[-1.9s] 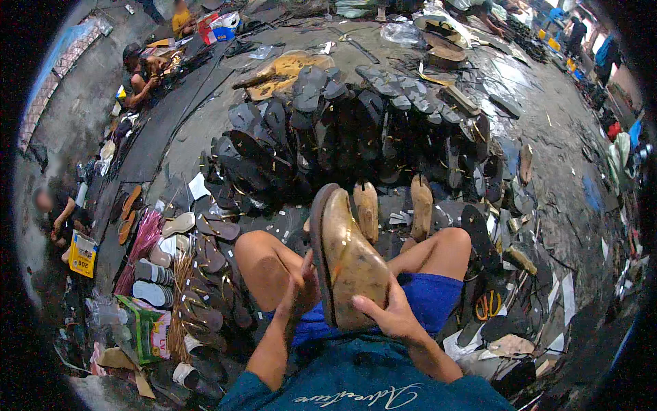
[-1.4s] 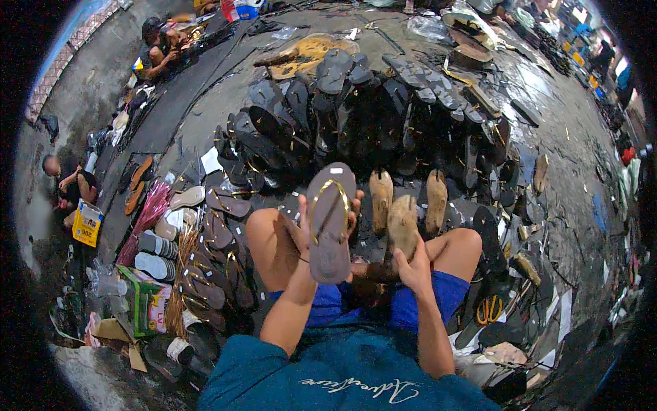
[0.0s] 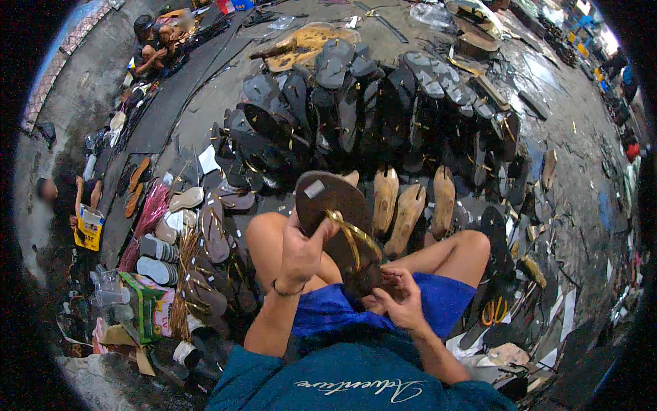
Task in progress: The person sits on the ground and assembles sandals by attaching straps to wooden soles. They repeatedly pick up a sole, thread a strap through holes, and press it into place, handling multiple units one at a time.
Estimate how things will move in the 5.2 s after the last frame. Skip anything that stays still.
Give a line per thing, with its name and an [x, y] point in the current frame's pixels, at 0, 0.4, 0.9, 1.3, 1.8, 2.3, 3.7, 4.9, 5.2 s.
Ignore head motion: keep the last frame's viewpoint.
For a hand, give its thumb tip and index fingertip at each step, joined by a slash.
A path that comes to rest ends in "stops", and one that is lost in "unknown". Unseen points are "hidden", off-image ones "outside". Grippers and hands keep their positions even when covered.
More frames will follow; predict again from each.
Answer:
brown flip-flop with gold strap: [339, 234] [343, 318] [323, 291] [343, 289] [305, 286] [312, 262] [353, 300] [376, 306] [380, 278]
wooden shoe last: [442, 201] [442, 201] [442, 201] [428, 200] [324, 289] [327, 247] [333, 318] [397, 327] [389, 296]
left hand: [333, 223]/[321, 198] [341, 330]/[346, 306] [325, 283]/[309, 260] [347, 287]/[357, 270] [284, 275]/[330, 259] [308, 246]/[332, 235] [311, 396]/[344, 333] [347, 354]/[361, 350] [342, 334]/[339, 300]
right hand: [375, 292]/[384, 268] [384, 333]/[359, 308] [405, 211]/[420, 183] [442, 214]/[428, 211] [336, 328]/[349, 292] [337, 298]/[358, 261] [354, 341]/[337, 341] [420, 377]/[383, 338] [389, 334]/[395, 273]

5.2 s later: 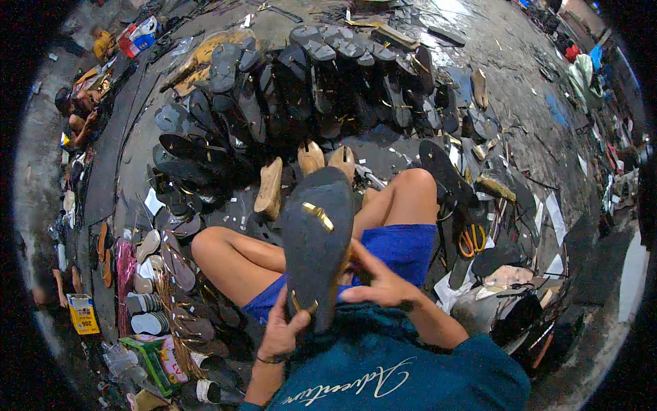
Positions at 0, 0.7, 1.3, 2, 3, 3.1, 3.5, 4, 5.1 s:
brown flip-flop with gold strap: [317, 247] [264, 223] [295, 199] [339, 41] [341, 51] stops
brown flip-flop with gold strap: hidden hidden [180, 323] [182, 304] [291, 298] [292, 296] [273, 285] [249, 245] [247, 271]
wooden shoe last: [345, 262] [301, 230] [353, 150] [362, 148] [362, 148] [362, 148] [363, 142] [323, 237] [273, 240]
left hand: [309, 314]/[297, 282] [243, 220]/[278, 197] [263, 176]/[303, 160] [184, 308]/[169, 307] [301, 314]/[294, 296] [301, 314]/[294, 298] [277, 282]/[259, 263] [254, 236]/[268, 226] [272, 264]/[283, 219]
right hand: [345, 299]/[338, 237] [313, 267]/[320, 217] [333, 164]/[336, 139] [329, 70]/[324, 59] [335, 305]/[310, 287] [335, 308]/[309, 291] [368, 158]/[379, 139] [363, 245]/[350, 233] [286, 259]/[287, 209]

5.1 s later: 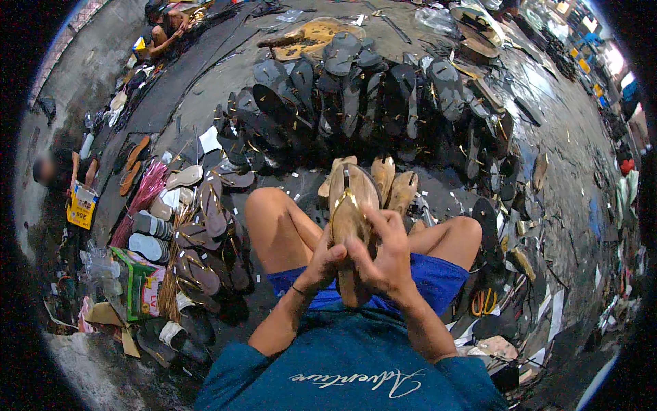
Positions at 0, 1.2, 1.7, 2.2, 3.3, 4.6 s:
brown flip-flop with gold strap: [349, 241] [376, 267] [333, 222] [395, 283] [360, 256] [441, 85]
wooden shoe last: [352, 226] [344, 282] [364, 229] [419, 301] [376, 270] [440, 187]
left hand: [343, 247]/[353, 212] [309, 354]/[335, 278] [396, 293]/[336, 209] [370, 311]/[369, 321] [336, 289]/[334, 264] [224, 150]/[220, 154]
right hand: [349, 248]/[370, 205] [379, 315]/[361, 319] [376, 323]/[386, 250] [441, 321]/[405, 295] [341, 288]/[366, 257] [436, 197]/[449, 188]

